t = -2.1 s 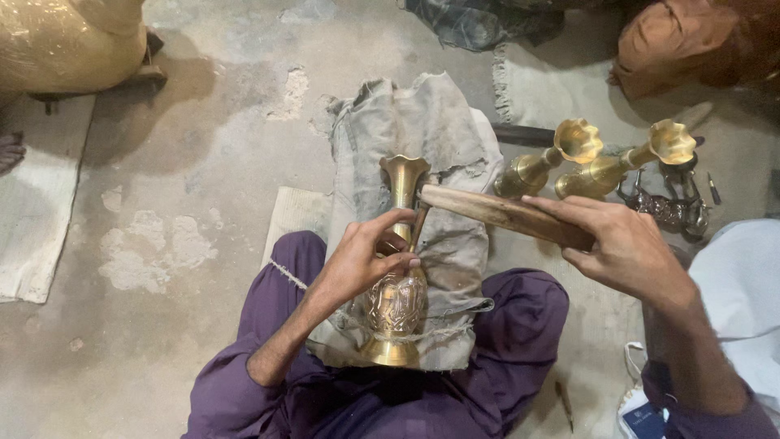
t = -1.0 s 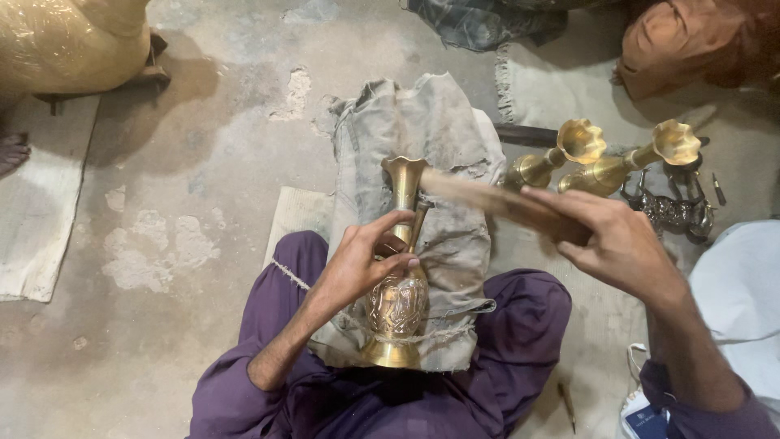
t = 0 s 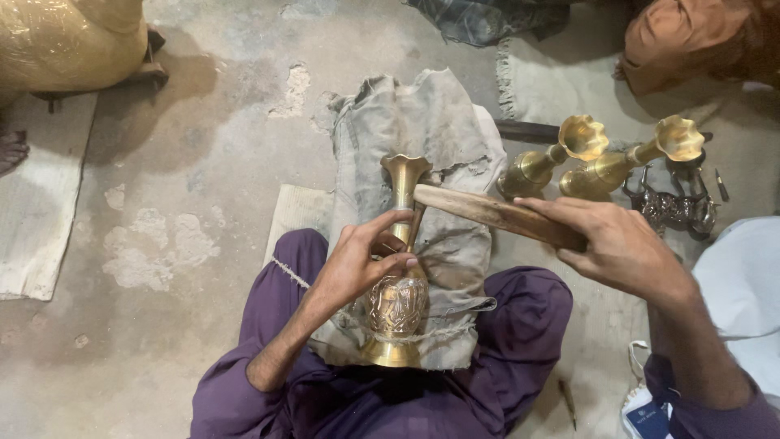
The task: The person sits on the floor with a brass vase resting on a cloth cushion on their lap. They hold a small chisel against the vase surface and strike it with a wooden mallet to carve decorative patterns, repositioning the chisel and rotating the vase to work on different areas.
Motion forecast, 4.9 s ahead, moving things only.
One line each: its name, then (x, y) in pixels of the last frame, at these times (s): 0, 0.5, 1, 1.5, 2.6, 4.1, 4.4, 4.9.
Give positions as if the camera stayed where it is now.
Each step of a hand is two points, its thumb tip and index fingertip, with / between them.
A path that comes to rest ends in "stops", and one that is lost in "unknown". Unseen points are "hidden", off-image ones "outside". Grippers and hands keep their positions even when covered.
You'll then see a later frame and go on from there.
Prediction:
wooden mallet stick: (506, 216) (529, 187) (526, 178) (521, 197) (513, 195) (528, 155) (521, 189) (516, 167)
right hand: (548, 252)/(520, 200) (551, 240)/(531, 176) (549, 239)/(540, 169) (551, 252)/(525, 184) (559, 231)/(528, 179) (552, 217)/(547, 149) (549, 236)/(518, 177) (545, 226)/(531, 161)

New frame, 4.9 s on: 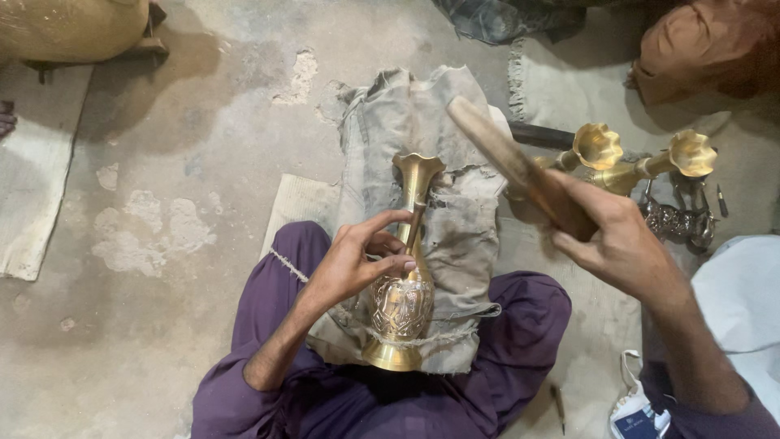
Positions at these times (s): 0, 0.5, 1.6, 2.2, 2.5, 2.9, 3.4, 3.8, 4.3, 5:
wooden mallet stick: (526, 172) (523, 183) (512, 222) (499, 214) (498, 215) (520, 167) (509, 191) (505, 216) stops
right hand: (551, 234)/(542, 168) (552, 235)/(532, 164) (557, 265)/(529, 198) (544, 249)/(518, 197) (545, 247)/(523, 189) (549, 227)/(539, 158) (549, 230)/(526, 181) (554, 254)/(520, 197) stops

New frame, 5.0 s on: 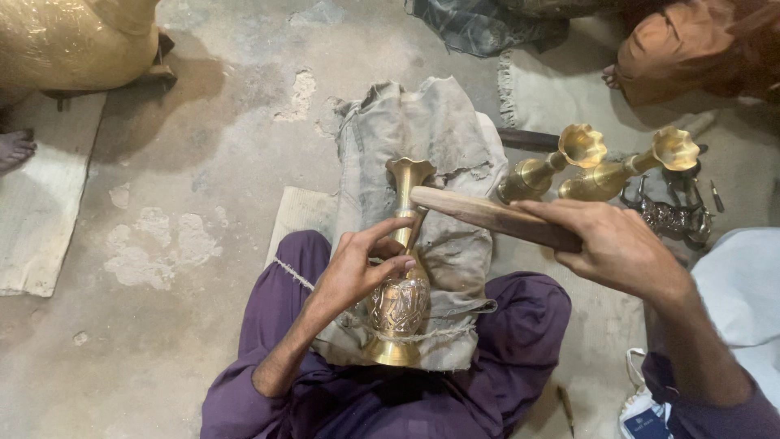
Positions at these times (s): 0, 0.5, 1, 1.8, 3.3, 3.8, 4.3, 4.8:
wooden mallet stick: (500, 218) (493, 228) (383, 358) (422, 330) (431, 334) (509, 306) (531, 276) (538, 225)
small metal chisel: (412, 237) (399, 234) (338, 294) (332, 286) (327, 308) (340, 278) (394, 221) (408, 226)
left hand: (413, 262)/(414, 219) (404, 257)/(404, 216) (366, 301)/(336, 277) (352, 296)/(333, 275) (349, 307)/(346, 299) (334, 270)/(345, 256) (401, 249)/(393, 203) (409, 256)/(409, 215)
right hand: (547, 254)/(515, 201) (547, 267)/(522, 217) (427, 386)/(421, 341) (435, 356)/(439, 327) (448, 355)/(448, 325) (473, 334)/(480, 322) (470, 328)/(482, 313) (516, 276)/(523, 238)

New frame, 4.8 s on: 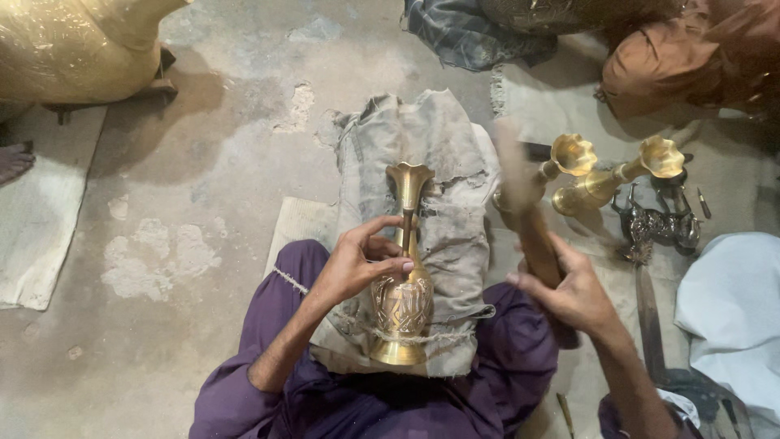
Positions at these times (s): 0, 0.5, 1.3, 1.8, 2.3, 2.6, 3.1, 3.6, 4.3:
wooden mallet stick: (533, 232) (496, 184) (504, 175) (495, 202) (496, 197) (502, 179) (502, 190) (490, 215) (510, 214)
small metal chisel: (406, 234) (410, 237) (406, 236) (407, 236) (410, 234) (410, 233) (410, 235) (411, 235) (372, 223)
left hand: (408, 264)/(407, 224) (408, 268)/(410, 224) (408, 266)/(406, 224) (409, 265)/(406, 225) (410, 263)/(407, 224) (410, 264)/(409, 221) (410, 263)/(407, 220) (410, 263)/(409, 220) (381, 248)/(376, 211)
right hand: (513, 282)/(519, 245) (529, 233)/(517, 172) (543, 228)/(517, 168) (543, 236)/(513, 189) (541, 231)/(507, 180) (536, 235)/(514, 164) (532, 242)/(505, 180) (545, 251)/(510, 198) (525, 273)/(515, 219)

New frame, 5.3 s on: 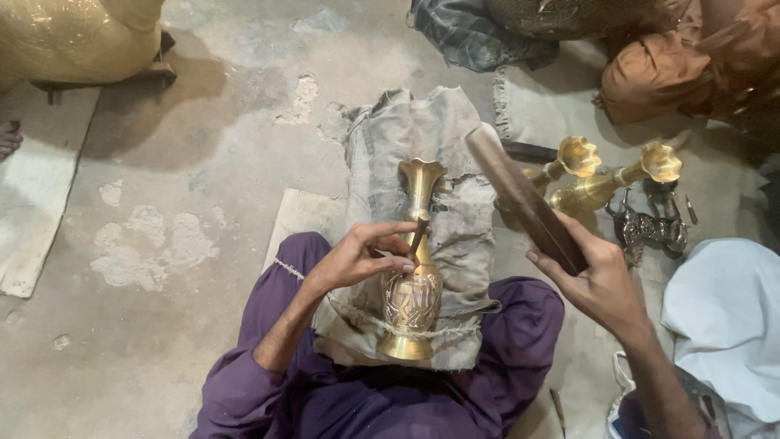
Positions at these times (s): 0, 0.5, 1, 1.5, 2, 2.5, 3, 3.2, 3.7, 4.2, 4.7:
wooden mallet stick: (528, 205) (513, 210) (524, 190) (513, 212) (519, 224) (531, 220) (533, 292) (451, 333) (419, 332) (422, 312) (414, 345)
small metal chisel: (417, 240) (416, 243) (413, 239) (413, 238) (411, 238) (423, 255) (363, 247) (356, 312) (377, 354) (375, 358) (376, 363)
left hand: (408, 266)/(421, 223) (409, 269)/(418, 227) (409, 267)/(414, 227) (407, 268)/(413, 228) (407, 268)/(412, 227) (409, 275)/(426, 237) (368, 263)/(368, 233) (357, 337)/(354, 297) (375, 383)/(381, 339) (372, 386)/(380, 349) (374, 384)/(380, 350)
right hand: (531, 259)/(545, 207) (553, 246)/(530, 188) (556, 237)/(536, 177) (549, 244)/(518, 184) (548, 252)/(518, 196) (549, 265)/(540, 213) (533, 326)/(546, 291) (460, 364)/(467, 335) (444, 357)/(445, 326) (435, 346)/(439, 320) (442, 362)/(447, 336)

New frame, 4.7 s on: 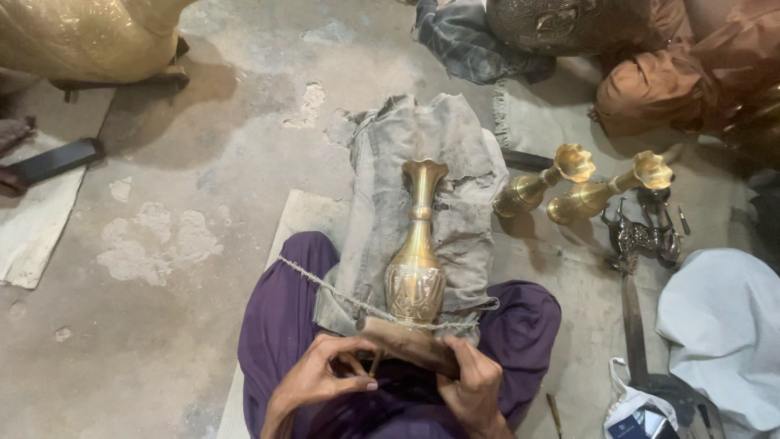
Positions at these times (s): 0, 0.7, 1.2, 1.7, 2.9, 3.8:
wooden mallet stick: (412, 346) (569, 322) (521, 229) (513, 223) (525, 226) (417, 340)
small metal chisel: (374, 363) (405, 231) (433, 246) (424, 240) (417, 235) (364, 342)
left hand: (372, 385)/(378, 351) (410, 259)/(405, 218) (419, 271)/(436, 233) (418, 268)/(423, 229) (413, 263)/(416, 227) (369, 352)/(363, 310)
right hand: (440, 365)/(445, 338) (479, 331)/(497, 322) (526, 284)/(542, 232) (551, 263)/(529, 199) (555, 260)/(521, 198) (448, 365)/(445, 332)

